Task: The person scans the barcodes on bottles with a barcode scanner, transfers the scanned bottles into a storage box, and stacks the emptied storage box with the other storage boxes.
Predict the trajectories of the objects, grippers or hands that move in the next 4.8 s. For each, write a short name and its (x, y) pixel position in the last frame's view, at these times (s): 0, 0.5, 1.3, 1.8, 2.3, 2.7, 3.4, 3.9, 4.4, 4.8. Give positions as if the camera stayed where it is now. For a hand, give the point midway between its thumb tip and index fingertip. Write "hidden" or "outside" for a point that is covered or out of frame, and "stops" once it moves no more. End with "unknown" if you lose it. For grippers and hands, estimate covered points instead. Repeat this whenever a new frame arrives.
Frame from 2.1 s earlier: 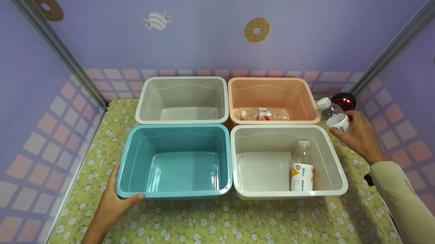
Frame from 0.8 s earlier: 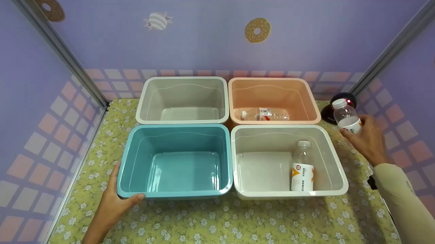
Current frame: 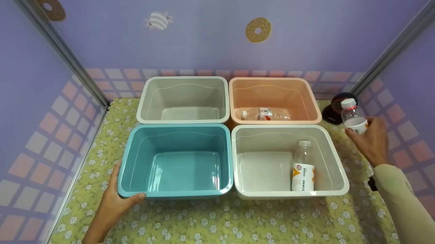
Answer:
clear bottle with white and orange label: (355, 119) (358, 119) (361, 120) (362, 120) (361, 120) (359, 120) (361, 118) (359, 116) (356, 111) (354, 107)
right hand: (354, 122) (356, 122) (358, 123) (358, 123) (354, 122) (352, 122) (355, 120) (355, 117) (352, 112) (350, 108)

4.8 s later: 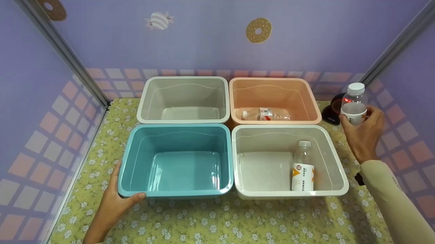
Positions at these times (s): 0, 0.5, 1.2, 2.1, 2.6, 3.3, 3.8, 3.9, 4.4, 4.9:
clear bottle with white and orange label: (353, 108) (350, 105) (344, 100) (337, 100) (332, 98) (325, 96) (319, 96) (318, 96) (316, 94) (308, 93)
right hand: (350, 109) (348, 105) (342, 102) (335, 100) (330, 99) (322, 96) (317, 96) (316, 96) (313, 94) (306, 93)

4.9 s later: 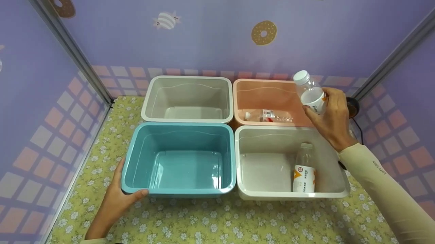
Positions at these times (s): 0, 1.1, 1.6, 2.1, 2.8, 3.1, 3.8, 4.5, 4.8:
clear bottle with white and orange label: (312, 96) (295, 94) (289, 94) (283, 94) (274, 95) (268, 97) (257, 99) (249, 101) (244, 103)
right hand: (310, 95) (296, 94) (289, 93) (283, 94) (274, 96) (269, 97) (258, 98) (252, 101) (246, 102)

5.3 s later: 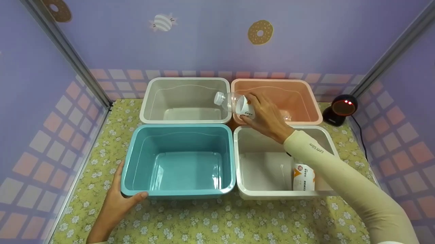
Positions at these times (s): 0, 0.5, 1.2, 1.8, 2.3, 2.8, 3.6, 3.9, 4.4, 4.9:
clear bottle with white and orange label: (237, 104) (231, 106) (225, 108) (220, 107) (214, 108) (212, 110) (215, 114) stops
right hand: (240, 103) (234, 104) (228, 106) (222, 104) (216, 103) (208, 105) (213, 109) (220, 112) (238, 115) (249, 124)

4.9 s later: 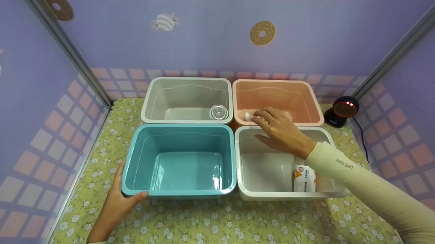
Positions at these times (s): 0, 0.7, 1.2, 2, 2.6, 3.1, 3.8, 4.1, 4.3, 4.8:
right hand: (250, 125) (263, 141) (272, 145) (287, 148) (291, 154) (291, 156) (292, 158) (291, 157) (286, 159) (294, 151)

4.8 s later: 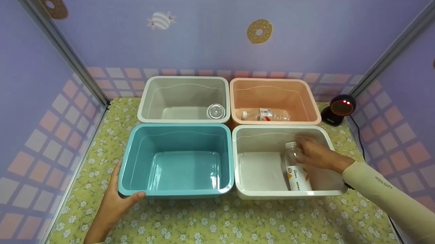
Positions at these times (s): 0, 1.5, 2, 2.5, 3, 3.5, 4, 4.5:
clear bottle with white and orange label: (296, 169) (291, 165) (292, 160) (289, 155) (288, 148) (292, 140) (297, 132) (305, 125)
right hand: (291, 150) (286, 153) (290, 149) (288, 142) (288, 136) (294, 128) (301, 121) (311, 115)

